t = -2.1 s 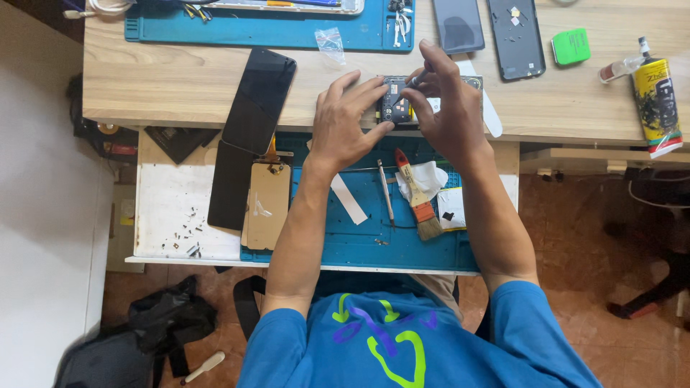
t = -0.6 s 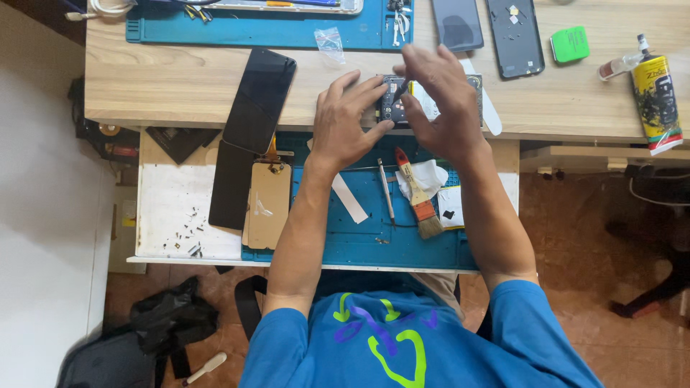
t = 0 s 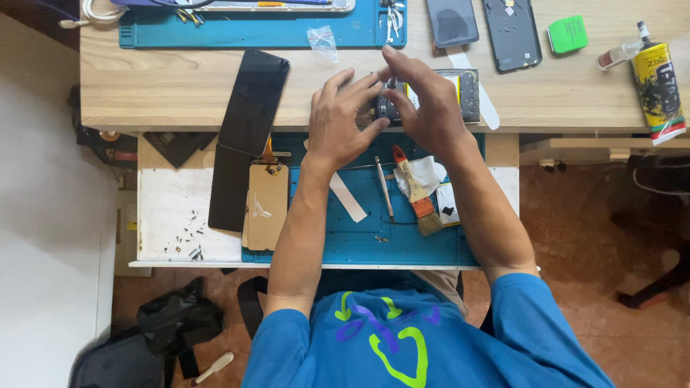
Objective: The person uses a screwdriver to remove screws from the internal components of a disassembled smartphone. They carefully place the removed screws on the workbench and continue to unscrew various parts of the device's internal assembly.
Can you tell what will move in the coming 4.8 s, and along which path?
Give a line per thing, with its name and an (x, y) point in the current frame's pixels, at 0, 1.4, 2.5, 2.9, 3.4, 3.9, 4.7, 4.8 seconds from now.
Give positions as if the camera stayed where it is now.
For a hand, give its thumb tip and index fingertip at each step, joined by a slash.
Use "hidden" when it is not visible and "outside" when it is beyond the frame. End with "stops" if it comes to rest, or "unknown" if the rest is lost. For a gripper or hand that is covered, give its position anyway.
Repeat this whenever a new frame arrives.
silver screwdriver with red cap: (391, 83) (577, 7) (421, 59) (424, 60) (425, 59) (420, 64) (409, 70) (411, 67)
left hand: (388, 120)/(385, 83) (390, 120)/(383, 79) (372, 94)/(376, 91) (371, 94)/(374, 92) (369, 92)/(376, 87) (359, 88)/(363, 81) (351, 86)/(353, 77) (327, 81)/(357, 75)
right hand: (385, 91)/(389, 52) (572, 7)/outside (412, 66)/(458, 12) (417, 64)/(464, 12) (418, 64)/(467, 12) (412, 69)/(458, 27) (394, 74)/(433, 50) (400, 70)/(437, 48)

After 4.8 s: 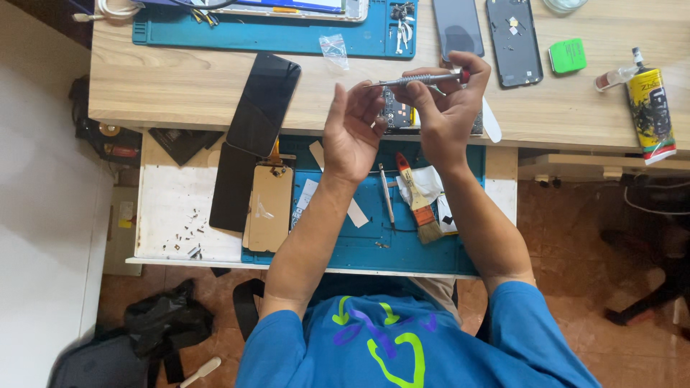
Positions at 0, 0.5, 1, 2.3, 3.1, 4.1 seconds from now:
silver screwdriver with red cap: (423, 80) (450, 69) (438, 67) (396, 93) (399, 91) (404, 91)
left hand: (339, 88)/(368, 85) (364, 95)/(366, 78) (393, 130)/(383, 91) (395, 128)/(388, 89) (396, 127)/(388, 97) (396, 128)/(388, 95)
right hand: (411, 82)/(448, 63) (440, 71)/(494, 26) (427, 81)/(469, 36) (395, 106)/(402, 73) (393, 101)/(405, 64) (402, 89)/(413, 58)

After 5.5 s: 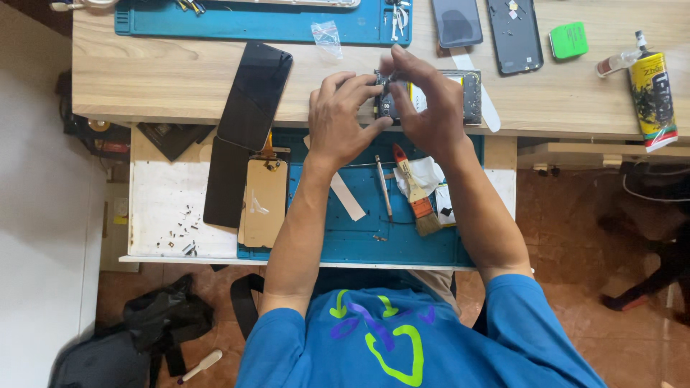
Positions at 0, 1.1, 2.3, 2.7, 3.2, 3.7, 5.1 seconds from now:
silver screwdriver with red cap: (387, 82) (447, 47) (560, 13) (499, 27) (511, 30) (553, 24) (449, 66)
left hand: (393, 118)/(381, 89) (393, 118)/(385, 87) (394, 118)/(384, 85) (383, 95)/(377, 71) (397, 106)/(394, 86) (451, 109)/(447, 107) (373, 90)/(362, 88)
right hand: (391, 84)/(396, 52) (429, 54)/(481, 11) (546, 11)/outside (480, 36)/outside (497, 35)/outside (533, 25)/outside (428, 75)/(493, 25)

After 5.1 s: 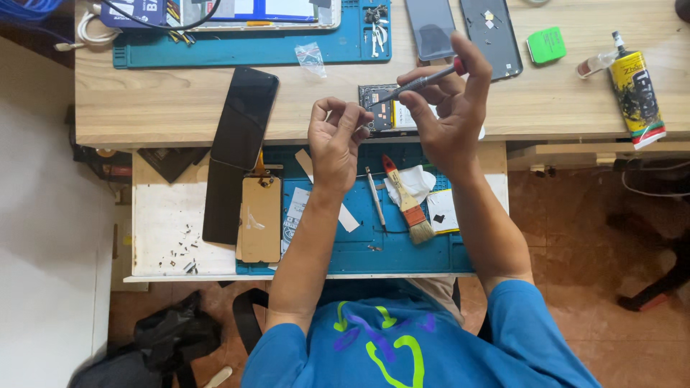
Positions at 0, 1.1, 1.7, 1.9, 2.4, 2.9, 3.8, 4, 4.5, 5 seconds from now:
silver screwdriver with red cap: (419, 83) (441, 131) (439, 122) (442, 121) (436, 111) (436, 109) (452, 104) (455, 104) (460, 106) (462, 106)
left hand: (354, 107)/(344, 106) (383, 125)/(367, 114) (370, 121)/(369, 114) (349, 119)/(369, 114) (372, 134)/(379, 119) (330, 118)/(343, 101) (354, 102)/(352, 103) (344, 102)/(349, 99) (358, 102)/(351, 99) (338, 100)/(341, 101)
right hand: (401, 92)/(454, 43) (429, 135)/(490, 110) (430, 126)/(492, 92) (430, 124)/(492, 91) (419, 118)/(467, 87) (424, 114)/(471, 80) (440, 107)/(493, 75) (443, 107)/(497, 76) (448, 108)/(501, 78) (451, 108)/(505, 79)

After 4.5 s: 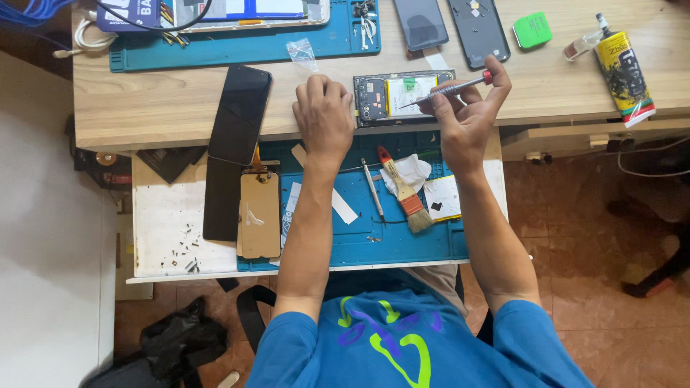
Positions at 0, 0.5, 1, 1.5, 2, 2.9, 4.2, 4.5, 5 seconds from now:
silver screwdriver with red cap: (447, 92) (449, 92) (449, 92) (451, 93) (442, 108) (437, 116) (458, 97) (489, 90) (503, 90)
left hand: (349, 95)/(342, 93) (329, 93)/(332, 94) (344, 97)/(338, 88) (340, 93)/(338, 97) (387, 129)/(377, 106) (389, 134)/(370, 115) (344, 114)/(350, 109) (349, 118)/(350, 108) (392, 184)/(411, 159)
right hand: (436, 94)/(486, 62) (438, 95)/(489, 63) (438, 95)/(488, 62) (440, 97)/(489, 63) (433, 112)/(485, 80) (420, 121)/(478, 89) (438, 101)/(502, 71) (473, 90)/(535, 69) (489, 88)/(551, 72)

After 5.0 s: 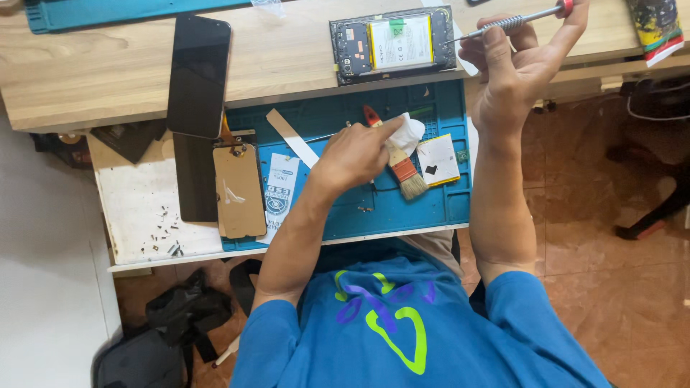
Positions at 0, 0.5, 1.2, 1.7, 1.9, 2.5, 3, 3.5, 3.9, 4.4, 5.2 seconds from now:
silver screwdriver with red cap: (509, 24) (512, 24) (424, 96) (425, 92) (426, 91) (428, 94) (440, 94) (472, 86) (458, 38) (430, 47) (434, 39)
paintbrush with red-tipped handle: (397, 157) (393, 162) (391, 175) stops
crumpled white cloth: (406, 133) (406, 140) (402, 153) stops
silver tweezers: (360, 157) (360, 157) (368, 177) (356, 171) stops
thin green-handled screwdriver: (413, 111) (413, 111) (392, 116) (389, 129) stops
left hand: (380, 146)/(401, 116) (395, 157)/(401, 150) (375, 149)/(380, 142) (373, 145)/(378, 139) (374, 144)/(376, 140) (387, 120)/(382, 110) (400, 117)/(404, 109) (402, 113)/(406, 101) (345, 69)/(350, 52) (354, 64)/(359, 57) (366, 62)/(350, 31)
right hand: (492, 22)/outside (491, 27)/outside (415, 109)/(435, 72) (414, 106)/(435, 70) (417, 103)/(440, 67) (413, 106)/(447, 69) (423, 106)/(475, 66) (443, 97)/(527, 57) (430, 49)/outside (405, 58)/(490, 6) (409, 51)/(491, 4)

